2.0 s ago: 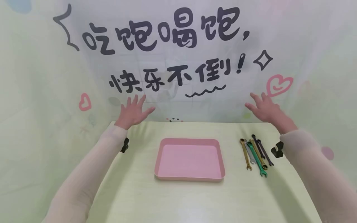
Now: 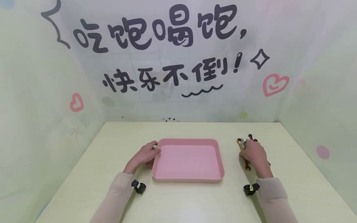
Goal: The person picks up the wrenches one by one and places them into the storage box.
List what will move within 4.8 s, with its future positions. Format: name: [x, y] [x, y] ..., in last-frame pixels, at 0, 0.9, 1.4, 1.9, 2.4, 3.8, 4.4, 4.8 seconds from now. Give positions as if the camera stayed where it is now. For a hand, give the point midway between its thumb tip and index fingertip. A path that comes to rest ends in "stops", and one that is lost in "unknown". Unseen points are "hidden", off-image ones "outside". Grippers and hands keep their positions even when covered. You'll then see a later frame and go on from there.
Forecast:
gold combination wrench: [244, 155] [241, 152] [231, 144] [219, 147] [212, 155] [210, 162] stops
right hand: [239, 154] [236, 152] [225, 143] [212, 146] [207, 152] [203, 154] [225, 141] [242, 145]

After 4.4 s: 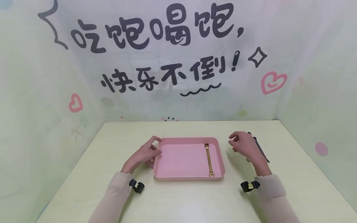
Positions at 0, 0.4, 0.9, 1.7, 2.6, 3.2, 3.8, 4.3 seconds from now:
silver open-end wrench: [245, 149] [245, 149] [245, 149] [242, 149] [244, 148] [242, 148] [238, 142] [236, 136]
right hand: [224, 140] [241, 143] [243, 151] [239, 153] [241, 149] [239, 151] [232, 143] [229, 135]

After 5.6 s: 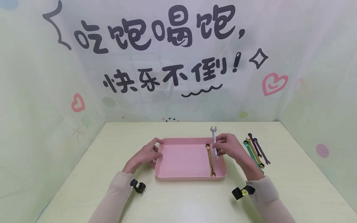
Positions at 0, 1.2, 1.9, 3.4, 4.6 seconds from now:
silver open-end wrench: [215, 142] [203, 160] stops
right hand: [208, 143] [197, 156] [197, 158] [243, 145] [244, 156]

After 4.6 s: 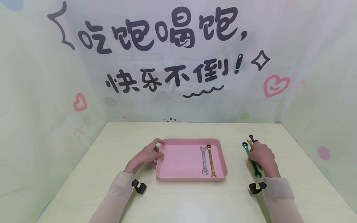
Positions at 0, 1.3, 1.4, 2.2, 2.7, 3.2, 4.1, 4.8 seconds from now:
green combination wrench: [252, 159] [253, 158] [252, 158] [244, 148] [228, 145] [212, 144] [199, 157] [198, 160]
right hand: [245, 156] [245, 156] [245, 155] [237, 144] [221, 141] [204, 141] [193, 155] [192, 157]

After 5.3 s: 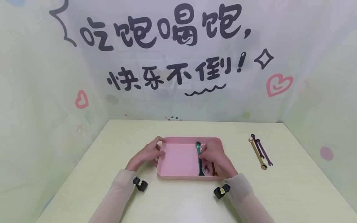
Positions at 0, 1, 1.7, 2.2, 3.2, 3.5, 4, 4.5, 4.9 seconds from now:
gold combination wrench: [257, 153] [257, 153] [257, 153] [257, 154] [257, 153] [256, 153] [254, 151] [249, 145] [244, 142]
right hand: [194, 155] [229, 139] [249, 148] [250, 152] [251, 154] [252, 153] [249, 150] [244, 143] [238, 139]

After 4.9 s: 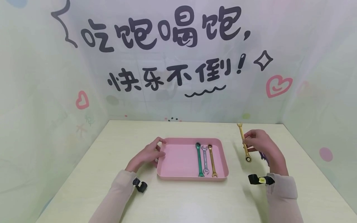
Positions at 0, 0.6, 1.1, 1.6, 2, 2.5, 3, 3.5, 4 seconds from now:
gold combination wrench: [244, 142] [234, 140] [225, 139] [215, 140] [206, 142] [197, 145] [194, 150] [193, 157] [192, 160]
right hand: [237, 140] [227, 138] [219, 137] [209, 138] [200, 140] [192, 144] [188, 149] [188, 154] [186, 158]

